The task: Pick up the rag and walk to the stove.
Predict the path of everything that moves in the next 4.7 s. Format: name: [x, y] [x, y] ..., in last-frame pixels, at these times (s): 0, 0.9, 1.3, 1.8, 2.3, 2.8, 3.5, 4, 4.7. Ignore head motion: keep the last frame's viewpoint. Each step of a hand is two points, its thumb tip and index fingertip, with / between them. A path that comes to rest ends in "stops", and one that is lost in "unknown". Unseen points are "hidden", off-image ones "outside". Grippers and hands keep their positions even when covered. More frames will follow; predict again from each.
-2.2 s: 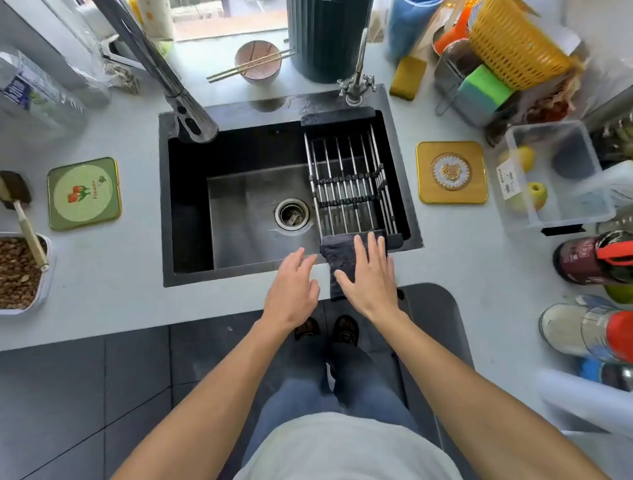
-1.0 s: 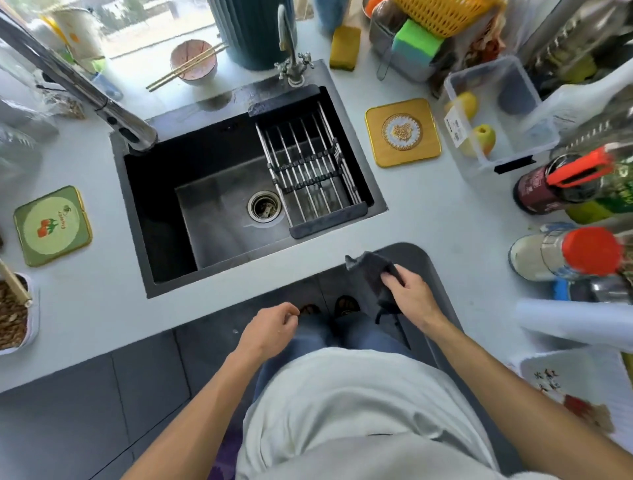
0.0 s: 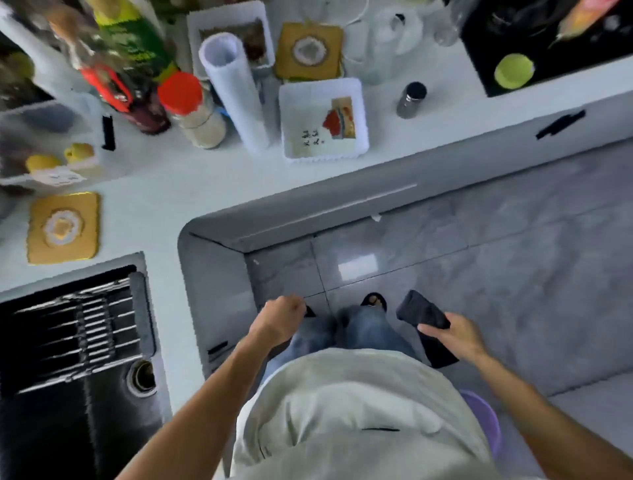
dark gray rag with yellow underside: [425, 323] [563, 307] [574, 344] outside outside outside outside outside outside
left hand: [292, 306]/[295, 317] [427, 226]/[419, 236] [566, 201]/[553, 209] [605, 179]/[594, 186] outside outside outside outside outside
right hand: [418, 330]/[430, 330] [561, 304]/[564, 309] [574, 343]/[570, 354] outside outside outside outside outside outside

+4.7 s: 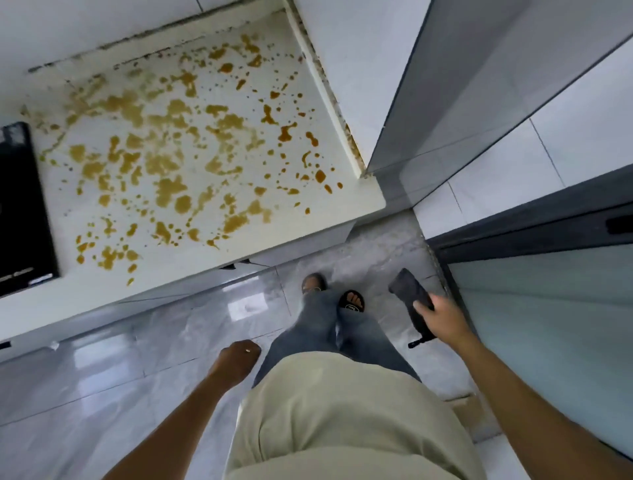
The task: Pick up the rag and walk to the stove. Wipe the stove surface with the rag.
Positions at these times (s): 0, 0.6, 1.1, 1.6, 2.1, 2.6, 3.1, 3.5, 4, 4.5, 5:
dark gray rag with yellow underside: [413, 302] [356, 222] [317, 197] [330, 197] [321, 178] [302, 181] [273, 178] [247, 179] [219, 206] [211, 219] [290, 154]
left hand: [248, 353]/[256, 360] [275, 266]/[278, 254] [300, 247]/[285, 220] [302, 247]/[289, 223] [305, 248]/[287, 223] [306, 252]/[288, 225] [307, 255]/[288, 224] [305, 257]/[286, 224] [304, 262]/[285, 225] [305, 265]/[288, 227] [271, 220]/[256, 199]
right hand: [417, 305]/[415, 308] [361, 219]/[359, 224] [325, 234]/[311, 209] [317, 222]/[308, 193] [311, 200]/[302, 172] [293, 203]/[280, 181] [269, 202]/[251, 184] [246, 203]/[224, 187] [221, 227]/[195, 218] [212, 242]/[187, 231] [283, 178]/[276, 153]

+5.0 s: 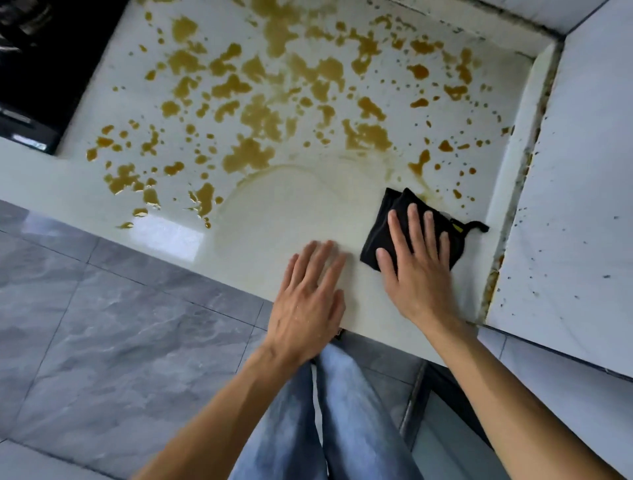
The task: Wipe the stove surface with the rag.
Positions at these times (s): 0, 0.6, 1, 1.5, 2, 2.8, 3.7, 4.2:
dark gray rag with yellow underside: [413, 232] [438, 193] [401, 225] [336, 173] [361, 153] [425, 159] [449, 125] [412, 160]
left hand: [335, 290]/[337, 251] [342, 264]/[338, 225] stops
right hand: [384, 250]/[397, 215] [403, 199]/[427, 169] [366, 244]/[375, 203] [308, 197]/[304, 155] [325, 174]/[332, 132] [389, 171]/[410, 136] [412, 125]/[439, 96] [419, 135]/[440, 111]

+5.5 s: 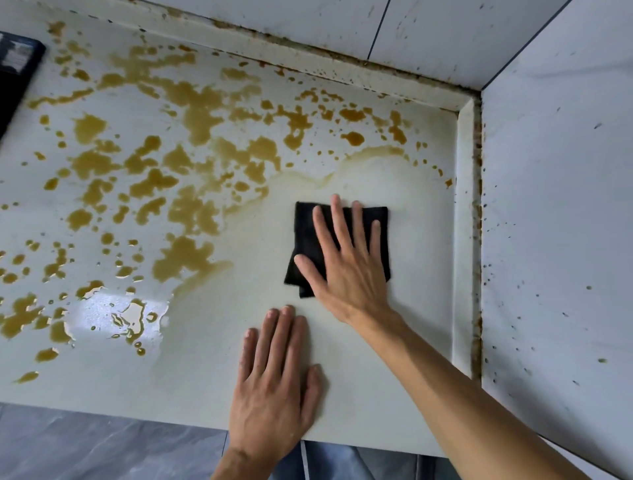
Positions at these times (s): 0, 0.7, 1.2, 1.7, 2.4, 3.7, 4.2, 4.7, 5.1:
dark gray rag with yellow underside: [338, 247] [405, 212] [417, 209] [406, 182] [419, 137] [338, 132] [363, 120] [342, 145] [301, 189]
left hand: [308, 363]/[292, 319] [309, 365]/[294, 319] [310, 366]/[294, 318] [310, 367]/[296, 319] [313, 369]/[299, 320] [312, 363]/[294, 318] [341, 297]/[328, 259] [346, 301]/[330, 258] [345, 301]/[328, 259]
right hand: [304, 256]/[323, 211] [386, 205]/[401, 176] [401, 209]/[419, 185] [383, 181]/[409, 153] [395, 134]/[417, 108] [314, 142]/[324, 108] [338, 131]/[345, 95] [316, 159]/[313, 123] [277, 209]/[269, 168]

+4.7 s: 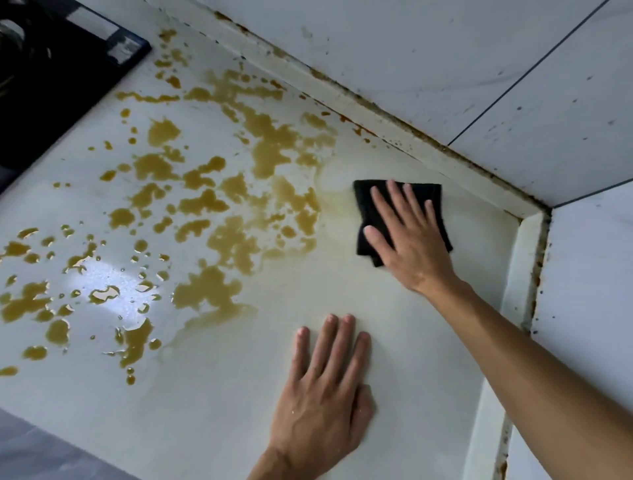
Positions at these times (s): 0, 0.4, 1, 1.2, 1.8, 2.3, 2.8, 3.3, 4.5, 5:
dark gray rag with yellow underside: [401, 222] [347, 254] [319, 240] [323, 202] [383, 188] [384, 182] [354, 155] [308, 160] [284, 293] [244, 313]
left hand: [359, 387]/[355, 333] [358, 387]/[352, 333] [358, 385]/[354, 334] [357, 385]/[353, 333] [357, 384]/[354, 333] [358, 384]/[354, 333] [356, 384]/[354, 332] [359, 384]/[354, 332] [329, 426]/[314, 372] [329, 425]/[312, 372]
right hand: [370, 227]/[377, 190] [317, 267]/[321, 222] [290, 263]/[283, 217] [292, 217]/[290, 176] [352, 185]/[372, 154] [361, 191]/[369, 158] [330, 167]/[336, 130] [275, 170]/[288, 131] [264, 330]/[240, 286] [224, 353]/[196, 309]

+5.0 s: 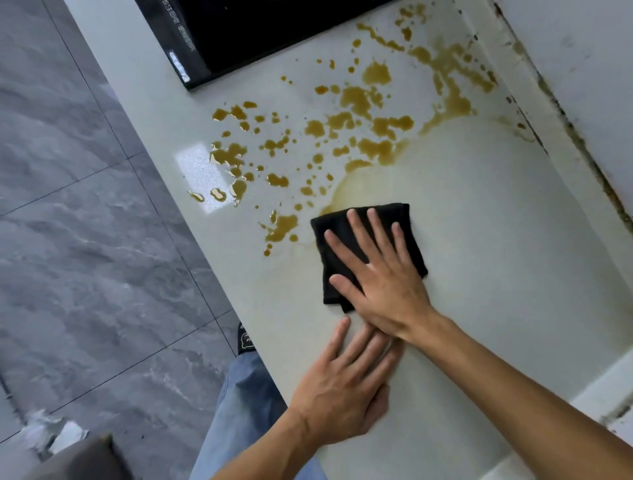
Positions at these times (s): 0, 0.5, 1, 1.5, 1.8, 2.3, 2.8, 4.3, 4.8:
dark gray rag with yellow underside: [367, 255] [337, 252] [338, 233] [336, 232] [328, 235] [332, 238] [431, 191] [346, 247] [316, 196]
left hand: [381, 380]/[390, 333] [379, 380]/[384, 342] [379, 378]/[384, 337] [378, 378]/[383, 336] [378, 379]/[387, 332] [379, 379]/[388, 335] [379, 380]/[391, 336] [341, 365]/[345, 335] [328, 337]/[302, 290]
right hand: [335, 275]/[333, 230] [304, 272]/[303, 225] [303, 253]/[314, 203] [298, 258]/[307, 259] [346, 206]/[355, 210] [351, 191]/[362, 194] [479, 75]/[483, 79] [329, 241]/[319, 206] [290, 186]/[296, 146]

